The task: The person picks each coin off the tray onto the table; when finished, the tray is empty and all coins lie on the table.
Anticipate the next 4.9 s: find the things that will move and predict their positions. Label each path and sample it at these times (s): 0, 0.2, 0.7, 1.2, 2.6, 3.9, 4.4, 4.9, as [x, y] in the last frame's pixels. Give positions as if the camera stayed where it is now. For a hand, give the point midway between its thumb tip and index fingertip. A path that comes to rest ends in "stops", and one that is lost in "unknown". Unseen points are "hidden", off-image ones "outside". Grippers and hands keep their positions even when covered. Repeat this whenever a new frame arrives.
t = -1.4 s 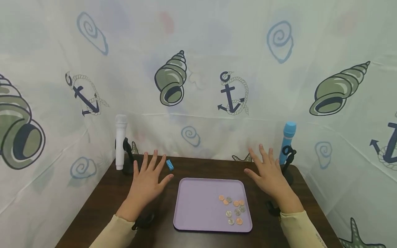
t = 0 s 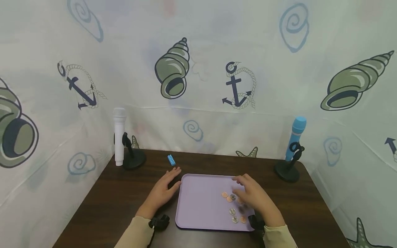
silver coin: [233, 197] [233, 197] [233, 196] [245, 185] [261, 183] stops
right hand: [227, 186] [229, 193] [228, 197] [240, 184] [257, 183] [222, 192] [223, 196] [224, 199]

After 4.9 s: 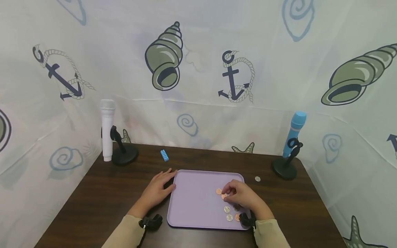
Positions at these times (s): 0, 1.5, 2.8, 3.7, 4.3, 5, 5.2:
copper penny: [224, 196] [257, 178] [264, 181] stops
right hand: [219, 197] [251, 178] [260, 180] [259, 179] [258, 175] [227, 199] [227, 199]

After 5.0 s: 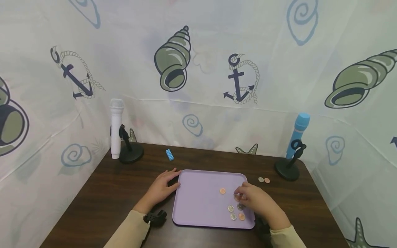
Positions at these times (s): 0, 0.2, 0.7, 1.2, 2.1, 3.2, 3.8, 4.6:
copper penny: [238, 198] [237, 197] [235, 197] [266, 184] [276, 180] [274, 182] stops
right hand: [231, 198] [231, 198] [229, 197] [260, 185] [271, 179] [270, 183] [274, 180] [243, 190]

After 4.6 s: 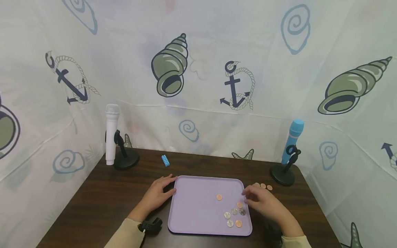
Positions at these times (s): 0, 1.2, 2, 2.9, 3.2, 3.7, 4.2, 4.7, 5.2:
copper penny: [219, 197] [219, 197] [236, 188] [278, 191] [278, 191] [276, 191] [273, 189] [273, 187] [271, 186]
right hand: [240, 195] [215, 198] [232, 188] [274, 189] [273, 190] [270, 190] [269, 189] [268, 189] [266, 188]

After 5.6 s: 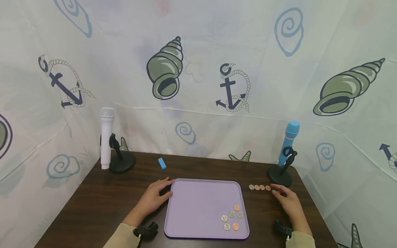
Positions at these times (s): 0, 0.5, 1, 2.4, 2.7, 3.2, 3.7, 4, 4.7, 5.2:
silver coin: [231, 214] [231, 214] [231, 214] [233, 214] [233, 203] [288, 188] [281, 189] [281, 189] [276, 192] [276, 189]
right hand: [266, 188] [282, 183] [241, 199] [227, 216] [230, 204] [280, 187] [277, 187] [276, 187] [270, 191] [272, 190]

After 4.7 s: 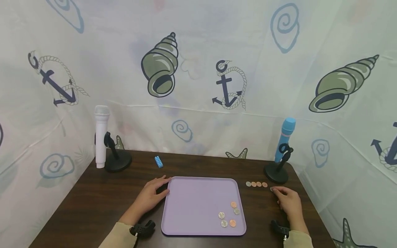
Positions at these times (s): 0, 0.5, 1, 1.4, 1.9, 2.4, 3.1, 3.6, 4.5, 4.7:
silver coin: [236, 211] [236, 211] [236, 211] [236, 211] [236, 211] [236, 211] [238, 205] [240, 200] [255, 192] [254, 193]
right hand: [267, 188] [268, 187] [268, 187] [269, 186] [263, 187] [226, 210] [226, 208] [234, 200] [249, 188] [248, 191]

